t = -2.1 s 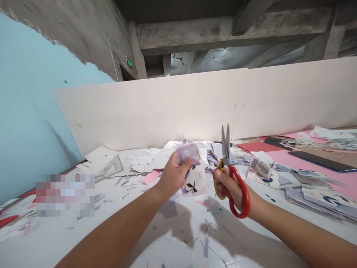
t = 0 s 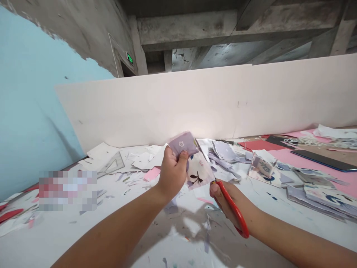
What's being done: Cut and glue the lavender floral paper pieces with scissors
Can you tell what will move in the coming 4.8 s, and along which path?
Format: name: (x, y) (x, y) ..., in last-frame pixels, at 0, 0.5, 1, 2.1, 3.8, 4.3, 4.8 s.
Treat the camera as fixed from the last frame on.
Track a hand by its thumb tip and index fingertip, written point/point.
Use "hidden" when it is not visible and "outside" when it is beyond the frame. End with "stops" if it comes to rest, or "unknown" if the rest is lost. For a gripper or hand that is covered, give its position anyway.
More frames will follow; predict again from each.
red and yellow handled scissors: (216, 181) (215, 180) hidden (217, 177) (218, 174) (218, 168) (224, 167)
lavender floral paper piece: (191, 159) (190, 159) (193, 162) (195, 164) (199, 169) (198, 168) (187, 156)
left hand: (185, 150)/(181, 145) (186, 149)/(182, 145) (189, 152)/(186, 146) (192, 154)/(190, 149) (195, 159)/(193, 155) (195, 159)/(194, 154) (186, 150)/(181, 145)

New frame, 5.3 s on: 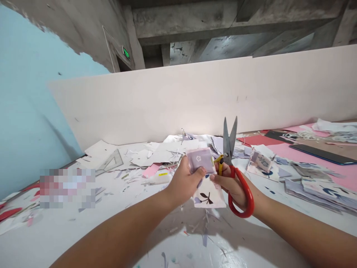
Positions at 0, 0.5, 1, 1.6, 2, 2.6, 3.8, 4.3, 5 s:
red and yellow handled scissors: (229, 162) (232, 166) (208, 178) (208, 178) (207, 178) (208, 179) (210, 179) (215, 181) (218, 178)
lavender floral paper piece: (205, 174) (203, 172) (179, 148) (182, 150) (183, 152) (182, 153) (187, 155) (191, 158) (194, 162)
left hand: (204, 167)/(198, 162) (201, 164)/(201, 164) (176, 142)/(174, 143) (179, 144)/(178, 146) (179, 143)/(177, 143) (177, 144)/(177, 145) (182, 147)/(184, 148) (186, 149)/(187, 150) (190, 154)/(190, 156)
right hand: (211, 174)/(214, 175) (209, 176)/(214, 171) (202, 186)/(201, 191) (204, 181)/(208, 197) (204, 180)/(212, 197) (199, 182)/(208, 196) (203, 180)/(213, 196) (207, 180)/(212, 198) (205, 183)/(215, 192)

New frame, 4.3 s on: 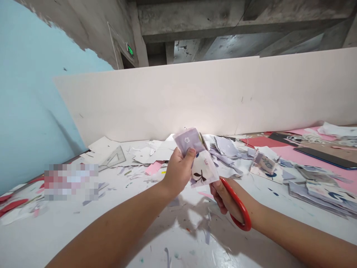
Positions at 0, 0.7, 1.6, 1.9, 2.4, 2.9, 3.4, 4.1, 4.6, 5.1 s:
red and yellow handled scissors: (221, 179) (224, 177) (222, 173) (220, 172) (221, 171) (222, 161) (237, 155) (250, 152) (226, 160) (222, 167)
lavender floral paper piece: (197, 156) (200, 160) (201, 162) (201, 162) (203, 164) (202, 164) (200, 173) (209, 162) (193, 152) (193, 153)
left hand: (193, 147)/(193, 149) (196, 152)/(195, 154) (197, 153)/(197, 154) (197, 152)/(197, 155) (200, 155)/(199, 157) (199, 155)/(199, 156) (210, 171)/(210, 177) (214, 173)/(218, 172) (190, 151)/(190, 152) (189, 153)/(186, 160)
right hand: (213, 178)/(218, 197) (210, 182)/(220, 191) (212, 179)/(225, 189) (212, 181)/(223, 187) (214, 176)/(220, 186) (216, 164)/(223, 179) (220, 170)/(229, 170) (224, 161)/(237, 166) (221, 165)/(216, 177) unknown

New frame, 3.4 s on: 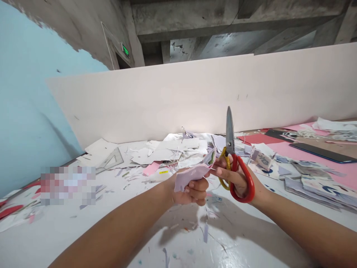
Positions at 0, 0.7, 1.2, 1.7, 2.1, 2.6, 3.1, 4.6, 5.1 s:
red and yellow handled scissors: (231, 153) (244, 150) (221, 158) (217, 166) (214, 172) (215, 172) (219, 174) (222, 178) (215, 172)
lavender floral paper piece: (195, 172) (204, 161) (188, 151) (188, 152) (191, 154) (191, 156) (194, 157) (197, 160) (197, 167)
left hand: (205, 170)/(204, 176) (209, 172)/(213, 171) (185, 150)/(185, 152) (185, 152)/(181, 159) (187, 152)/(188, 157) (187, 150)/(189, 153) (189, 151)/(191, 158) (190, 152)/(191, 163) (186, 147)/(189, 152)
right hand: (215, 169)/(224, 169) (219, 160)/(232, 164) (216, 164)/(211, 175) unknown

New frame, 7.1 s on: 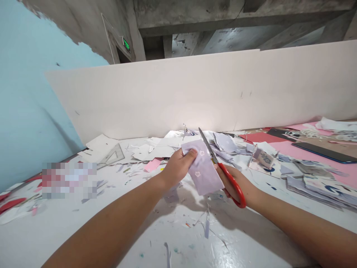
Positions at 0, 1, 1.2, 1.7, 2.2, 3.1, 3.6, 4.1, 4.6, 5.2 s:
red and yellow handled scissors: (216, 162) (214, 168) (214, 168) (213, 167) (215, 167) (234, 152) (229, 152) (233, 151) (234, 150) (240, 147)
lavender floral paper piece: (202, 167) (194, 155) (194, 155) (194, 157) (198, 161) (205, 178) (203, 177) (206, 160) (210, 154) (213, 163)
left hand: (196, 149)/(198, 153) (190, 144)/(193, 148) (191, 145)/(194, 149) (190, 144)/(193, 148) (194, 150)/(196, 155) (210, 164)/(205, 160) (205, 162)/(203, 167) (203, 158)/(202, 163) (197, 156)/(196, 151) (199, 165)/(206, 161)
right hand: (213, 164)/(222, 178) (214, 173)/(211, 185) (215, 170)/(211, 185) (211, 170)/(222, 189) (214, 169)/(220, 186) (218, 160)/(221, 168) (214, 167)/(219, 169) (220, 155)/(220, 165) (218, 161)/(223, 164) (220, 157)/(224, 159)

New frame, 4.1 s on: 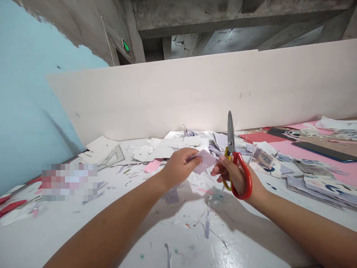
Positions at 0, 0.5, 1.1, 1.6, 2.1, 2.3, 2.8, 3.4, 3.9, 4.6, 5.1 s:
red and yellow handled scissors: (231, 151) (232, 151) (238, 147) (241, 147) (225, 157) (228, 152) (240, 148) (212, 166) (210, 167) (209, 170) (209, 172)
lavender floral paper piece: (205, 161) (209, 154) (211, 164) (208, 152) (202, 163) (202, 179) (211, 169) (181, 144) (182, 140) stops
left hand: (202, 159)/(201, 163) (196, 157)/(195, 151) (198, 165)/(205, 161) (182, 145)/(186, 143) (201, 161)/(201, 160) (199, 171)/(204, 163) (207, 165)/(210, 169) (178, 142)/(179, 139) (182, 139)/(181, 136) (188, 147)/(179, 137) (189, 145)/(177, 139)
right hand: (219, 156)/(219, 166) (216, 161)/(222, 164) (218, 157)/(223, 159) (221, 160)/(229, 163) (212, 165)/(214, 169) (219, 155)/(220, 167) (220, 156)/(228, 161) (205, 173)/(209, 181) (216, 174)/(213, 186) (209, 176)/(205, 186) (207, 178)/(205, 186)

